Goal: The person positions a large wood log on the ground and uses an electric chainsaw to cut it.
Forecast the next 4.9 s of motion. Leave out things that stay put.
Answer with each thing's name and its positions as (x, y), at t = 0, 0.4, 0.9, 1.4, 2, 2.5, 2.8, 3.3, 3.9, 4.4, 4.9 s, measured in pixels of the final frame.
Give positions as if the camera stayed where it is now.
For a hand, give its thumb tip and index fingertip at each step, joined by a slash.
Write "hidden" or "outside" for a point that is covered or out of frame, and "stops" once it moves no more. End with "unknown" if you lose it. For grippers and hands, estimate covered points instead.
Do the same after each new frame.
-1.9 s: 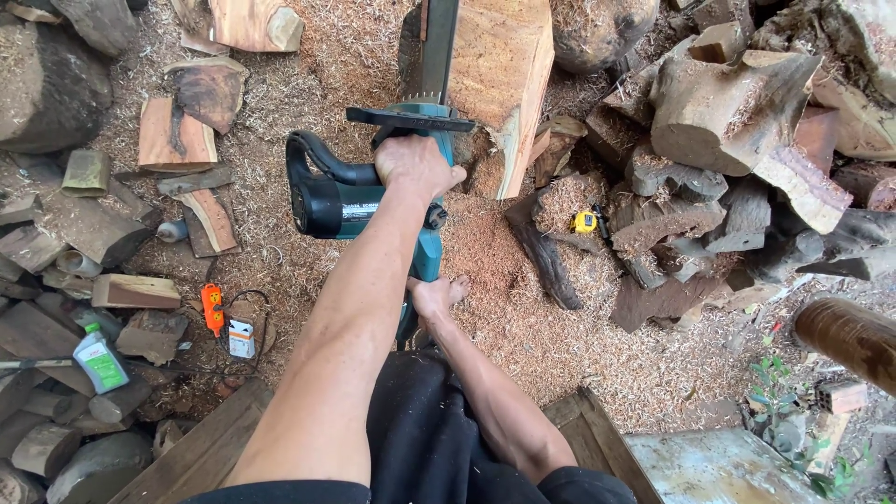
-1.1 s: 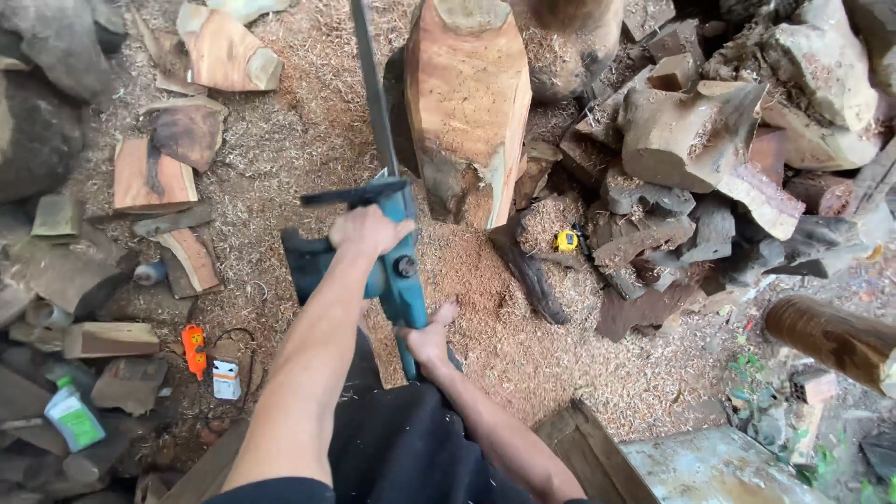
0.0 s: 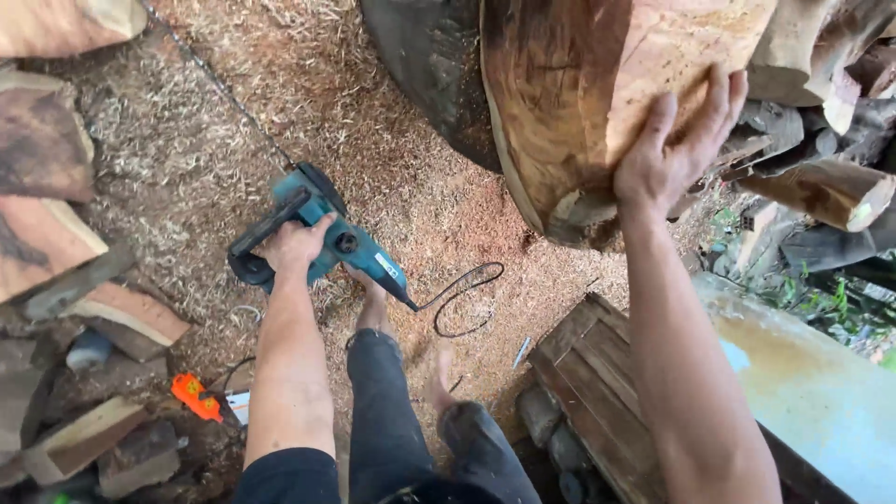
teal electric chainsaw: (322, 227) (340, 178) outside stops
large trimmed wood log: (616, 91) (596, 66) (565, 65) (536, 86) (544, 79) (549, 138) (543, 155) (558, 149) (556, 84) (521, 89) (528, 75)
left hand: (335, 211)/(300, 229) (328, 200)/(298, 211) (395, 141)/(366, 130) outside outside (370, 93)/(376, 100) (398, 111)/(403, 126) outside/(478, 59) (458, 156)/(455, 131) (484, 123)/(472, 162) (568, 145)/(522, 171)
right hand: (672, 93)/(722, 66) (697, 92)/(734, 88) (462, 311)/(449, 286) (595, 196)/(574, 195) (637, 179)/(615, 169) (809, 111)/(748, 120) (744, 121)/(708, 119) (729, 87)/(674, 136) outside (699, 7)/outside (654, 76)/(637, 77)

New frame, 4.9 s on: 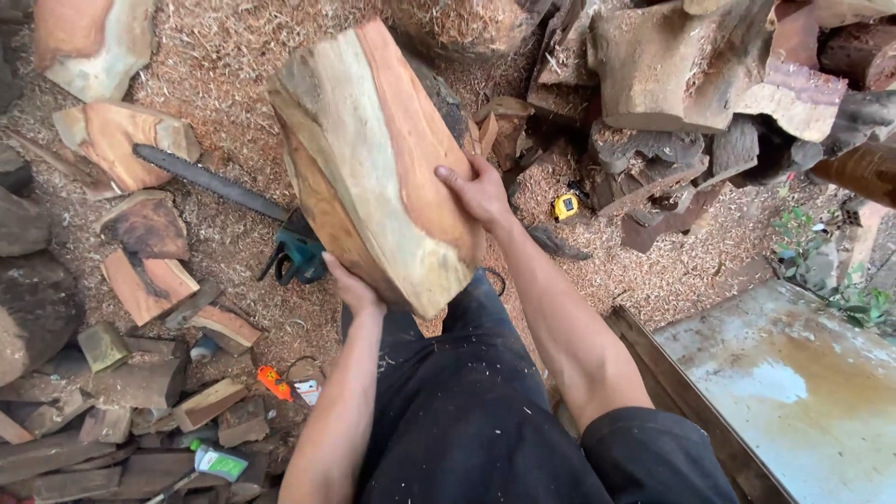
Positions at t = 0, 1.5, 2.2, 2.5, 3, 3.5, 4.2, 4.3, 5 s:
teal electric chainsaw: (301, 241) (301, 241) (311, 241) (312, 245) (331, 377) (447, 363) (444, 337) stops
large trimmed wood log: (375, 168) (394, 188) stops
left hand: (327, 243)/(346, 247) (340, 365)/(333, 352) (289, 236)/(295, 235) (311, 246)/(309, 261) (326, 418)/(321, 435) (505, 457)/(453, 420) (518, 399)/(462, 376) (522, 399)/(464, 378) (489, 372)/(462, 374)
right hand: (434, 169)/(456, 157) (455, 386)/(459, 383) (386, 416)/(412, 406) (408, 405)/(431, 399) (401, 470)/(411, 440) (470, 458)/(492, 430) (468, 427)/(481, 415) (467, 434)/(480, 420) (475, 464)/(487, 443)

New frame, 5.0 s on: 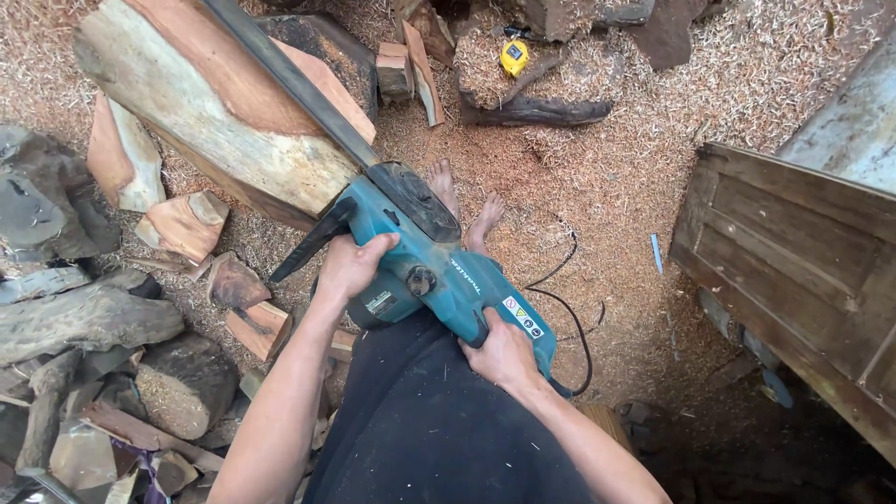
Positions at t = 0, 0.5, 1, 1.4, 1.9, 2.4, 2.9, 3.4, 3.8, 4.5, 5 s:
left hand: (396, 236)/(386, 255) (400, 239)/(385, 257) (414, 253)/(388, 259) (404, 240)/(384, 262) (406, 245)/(378, 255) (397, 249)/(369, 258) (393, 246)/(366, 254) (400, 249)/(370, 257) (405, 251)/(377, 256) (420, 255)/(378, 262) (421, 257)/(378, 260)
right hand: (462, 345)/(479, 323) (464, 342)/(484, 318) (462, 348)/(480, 321) (466, 343)/(480, 319) (453, 348)/(470, 329) (447, 356)/(467, 334) (444, 358)/(463, 337) (447, 352)/(463, 331) (452, 345)/(465, 327) (455, 336)/(463, 317) (452, 333)/(461, 316)

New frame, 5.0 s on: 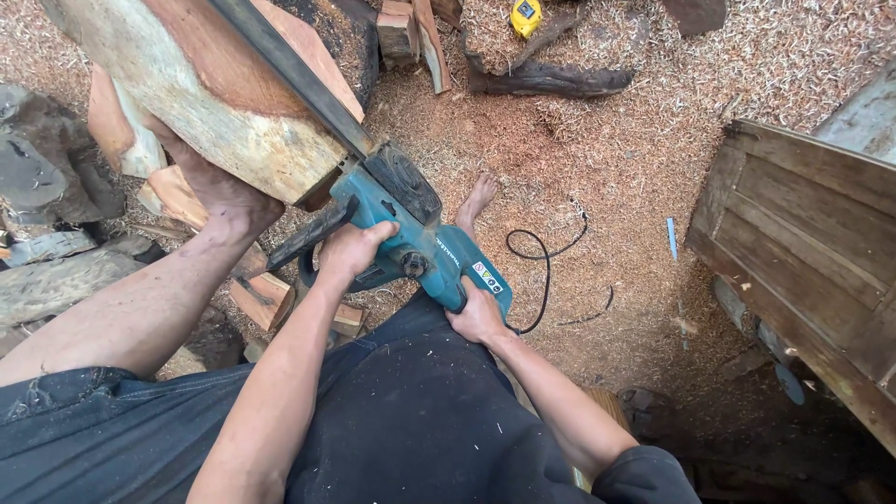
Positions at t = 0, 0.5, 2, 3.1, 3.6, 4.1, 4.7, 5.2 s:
left hand: (408, 229)/(366, 231) (388, 225)/(368, 241) (385, 204)/(367, 226) (384, 201)/(369, 223) (385, 197)/(370, 221) (385, 196)/(370, 217) (400, 203)/(379, 226) (407, 206)/(385, 228)
right hand: (446, 312)/(456, 294) (442, 324)/(456, 306) (443, 328)/(463, 305) (440, 334)/(462, 310) (438, 334)/(462, 310) (435, 337)/(465, 308) (446, 319)/(465, 298) (453, 310)/(463, 289)

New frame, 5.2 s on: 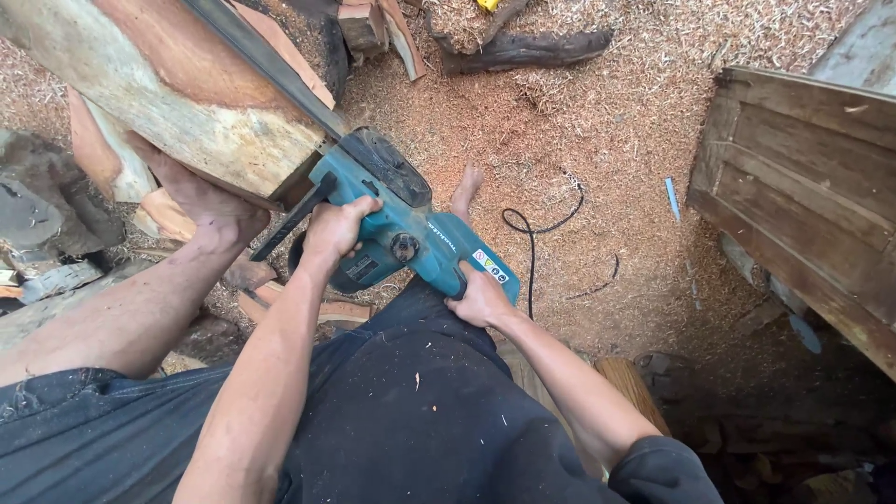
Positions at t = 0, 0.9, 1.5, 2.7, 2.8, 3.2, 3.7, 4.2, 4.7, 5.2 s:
teal electric chainsaw: (382, 210) (386, 204) (384, 199) (386, 201) (385, 201) (385, 201) (382, 203) (388, 204) (451, 218) (421, 201)
left hand: (381, 206)/(364, 230) (393, 202)/(375, 223) (392, 202)/(374, 216) (382, 197)/(369, 215) (381, 196)/(368, 215) (380, 195)/(366, 212) (380, 196)/(364, 213) (384, 200)/(368, 215) (458, 225)/(425, 222) (404, 208)/(392, 213)
right hand: (445, 303)/(454, 280) (444, 279)/(450, 260) (445, 274)/(449, 256) (454, 298)/(460, 281) (453, 299)/(460, 283) (452, 304)/(459, 287) (447, 310)/(457, 292) (452, 302)/(462, 282) (505, 282)/(521, 260) (497, 269)/(523, 243)

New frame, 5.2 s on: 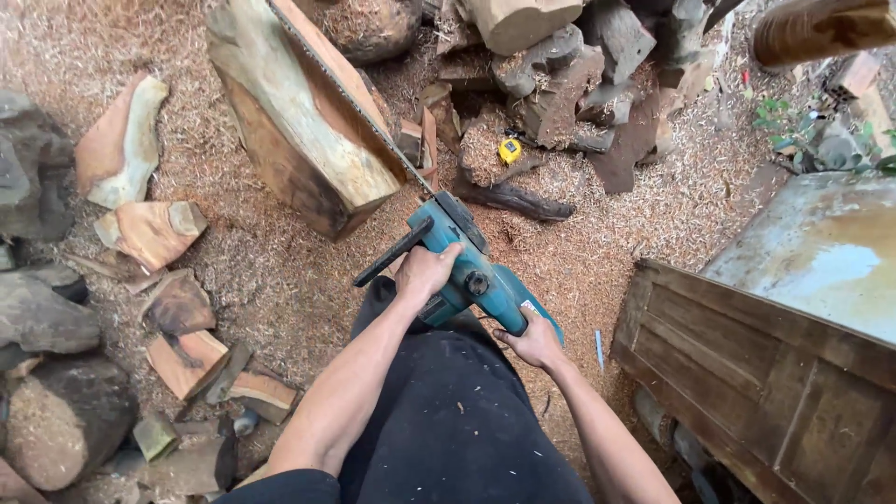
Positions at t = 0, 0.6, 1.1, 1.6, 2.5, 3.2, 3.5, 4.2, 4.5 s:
teal electric chainsaw: (454, 258) (459, 236) (464, 232) (457, 237) (426, 210) (428, 218) (444, 229) (442, 219) (433, 202)
left hand: (463, 245)/(432, 258) (474, 214)/(440, 235) (481, 208)/(452, 222) (463, 217)/(440, 242) (412, 181)/(389, 214) (409, 197)/(383, 219) (296, 99)/(285, 84) (422, 187)/(382, 222) (410, 165)/(378, 198)
right hand: (492, 335)/(513, 321) (505, 317)/(519, 294) (509, 311)/(520, 300) (500, 330)/(512, 300) (478, 324)/(496, 301) (477, 338)/(498, 312) (480, 345)/(507, 326) (498, 342)/(509, 318) (488, 323)/(496, 304)

